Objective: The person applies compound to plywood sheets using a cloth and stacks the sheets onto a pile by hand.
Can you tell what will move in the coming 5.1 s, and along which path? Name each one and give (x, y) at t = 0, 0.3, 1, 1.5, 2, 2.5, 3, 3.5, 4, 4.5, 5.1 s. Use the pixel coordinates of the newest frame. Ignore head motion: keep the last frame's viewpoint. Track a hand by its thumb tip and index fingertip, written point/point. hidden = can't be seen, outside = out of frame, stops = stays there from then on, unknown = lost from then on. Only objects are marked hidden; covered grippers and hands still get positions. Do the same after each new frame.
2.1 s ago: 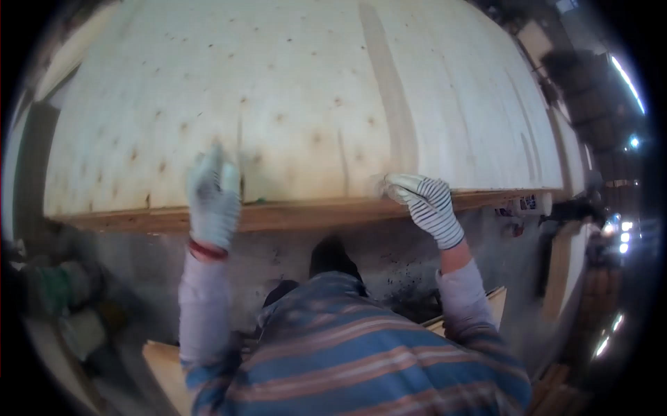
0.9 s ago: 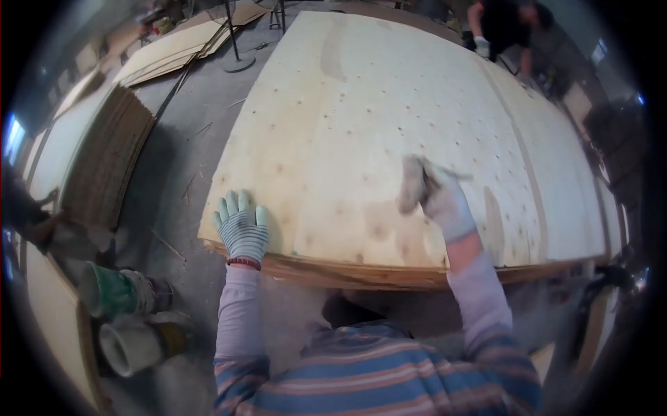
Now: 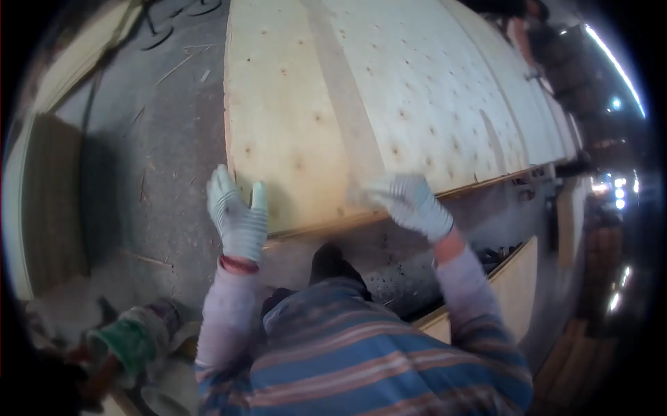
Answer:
putty scraper loaded with compound: (367, 191) (371, 183) (338, 323) outside (381, 407) (386, 389) (431, 392) (428, 389) (436, 338) (434, 342) (422, 381)
left hand: (264, 186)/(240, 164) (250, 186)/(232, 170) (315, 265)/(320, 233) (364, 389)/(378, 390) (391, 366)/(399, 367) (394, 364)/(401, 361) (447, 350)/(453, 348) (449, 347)/(456, 345) (453, 337)/(459, 338) (454, 326)/(461, 328) (458, 335)/(463, 336)
right hand: (373, 193)/(361, 181) (382, 168)/(374, 159) (344, 324)/(342, 311) outside/(302, 415) (379, 412)/(380, 409) (384, 388)/(387, 387) (428, 398)/(430, 395) (427, 389)/(429, 388) (431, 341)/(432, 343) (431, 341)/(434, 344) (423, 384)/(420, 386)

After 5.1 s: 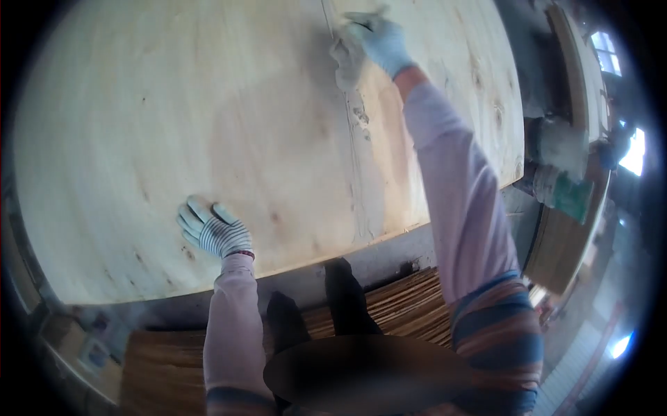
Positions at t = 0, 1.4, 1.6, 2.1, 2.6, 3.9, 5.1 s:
putty scraper loaded with compound: (348, 52) outside outside (71, 144) (60, 102) (103, 298) (24, 248)
left hand: (215, 201)/(191, 197) (125, 148)/(108, 153) (125, 149)/(107, 152) (85, 198)/(80, 191) (67, 247)/(63, 253) (75, 282)/(68, 283) (46, 278)/(47, 277)
right hand: (353, 39)/(354, 33) outside outside (65, 133)/(73, 127) (56, 95)/(61, 88) (105, 300)/(101, 292) (21, 249)/(22, 242)

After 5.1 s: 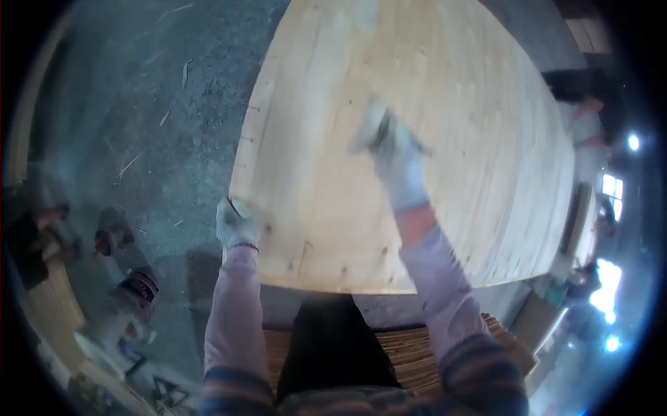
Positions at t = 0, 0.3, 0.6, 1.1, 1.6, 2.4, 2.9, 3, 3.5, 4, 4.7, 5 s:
putty scraper loaded with compound: (372, 127) (358, 35) (309, 181) (314, 284) (289, 271) (101, 376) hidden hidden hidden hidden hidden hidden
large pale plywood sheet: (432, 135) (432, 135) (432, 135) (432, 135) (432, 135) (432, 135) (446, 250) (458, 254) (506, 362) outside outside hidden
left hand: (235, 201)/(230, 199) (239, 201)/(231, 201) (241, 201)/(233, 200) (239, 198)/(233, 201) (240, 198)/(233, 202) (193, 243)/(181, 231) (240, 233)/(234, 232) (240, 235)/(238, 237) (249, 275)/(250, 261) (250, 223)/(270, 239) outside unknown
right hand: (395, 128)/(382, 115) (360, 29)/(361, 26) (317, 194)/(306, 179) (323, 281)/(324, 269) (284, 283)/(291, 269) (109, 382)/(109, 379) (203, 370)/(207, 364) (247, 335)/(252, 328) (309, 415)/(310, 409) outside (245, 415)/(237, 400) outside/(240, 398)

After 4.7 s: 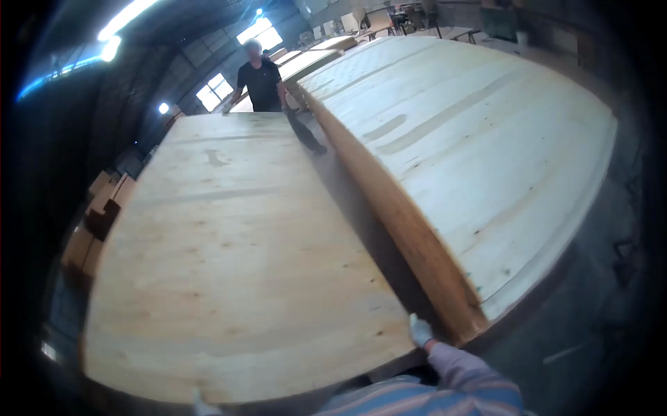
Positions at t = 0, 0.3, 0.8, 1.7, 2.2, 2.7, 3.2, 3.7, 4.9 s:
putty scraper loaded with compound: hidden hidden hidden hidden hidden hidden hidden (444, 120) (491, 95)
large pale plywood sheet: (235, 224) (185, 204) (449, 125) (515, 144) (469, 164) (429, 163) (438, 109) stops
left hand: (236, 355)/(243, 353) (244, 324)/(245, 320) (406, 287)/(418, 294) (468, 233)/(454, 243) (460, 245)/(453, 254) (471, 256)/(440, 260) (369, 313)/(373, 313) (347, 224)/(349, 217) (374, 127)/(378, 119)
right hand: (412, 316)/(412, 325) (402, 316)/(401, 328) (434, 303)/(409, 316) outside (492, 408)/(493, 403) (451, 361)/(449, 356) (544, 240)/(544, 220) (445, 111)/(445, 104) (487, 90)/(494, 93)

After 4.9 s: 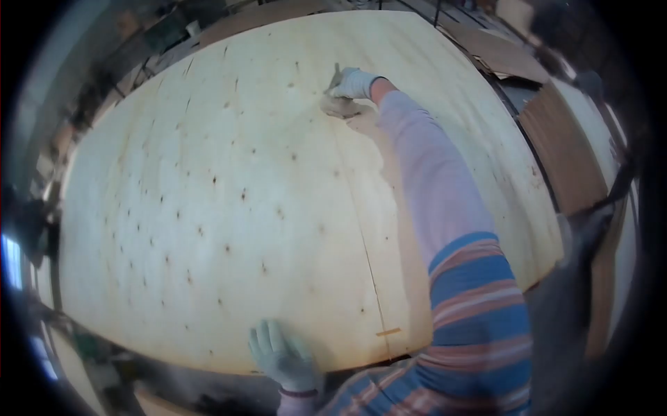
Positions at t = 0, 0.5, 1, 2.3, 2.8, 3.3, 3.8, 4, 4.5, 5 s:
putty scraper loaded with compound: (338, 100) (382, 355) (364, 174) (173, 361) (121, 178) (103, 328) (90, 301) (85, 310) (56, 305) (73, 204)
left hand: (290, 341)/(271, 324) (249, 362)/(232, 347) (197, 343)/(182, 326) (119, 329)/(111, 315) (102, 318)/(94, 306) (91, 331)/(83, 319) (78, 309)/(73, 300) (78, 310)/(73, 301) (64, 309)/(63, 302) (65, 304)/(63, 297)
right hand: (330, 98)/(335, 94) (390, 358)/(383, 348) (379, 158)/(388, 154) (162, 351)/(169, 345) (113, 170)/(120, 160) (106, 332)/(100, 326) (85, 297)/(90, 296) (83, 308)/(86, 309) (52, 300)/(56, 304) (68, 198)/(71, 194)

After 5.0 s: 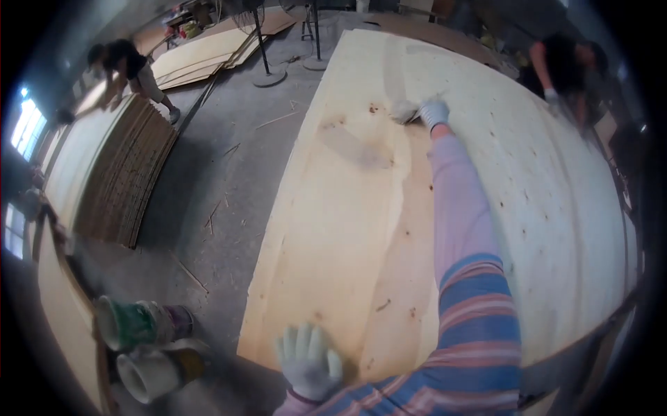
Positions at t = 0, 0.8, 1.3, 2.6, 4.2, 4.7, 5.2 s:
putty scraper loaded with compound: (406, 111) (328, 388) (364, 351) outside outside outside outside
left hand: (330, 354)/(317, 331) (268, 340)/(265, 314) (263, 342)/(260, 316) outside outside outside outside
right hand: (413, 93)/(417, 92) (339, 397)/(346, 388) (352, 355)/(352, 344) outside outside outside outside

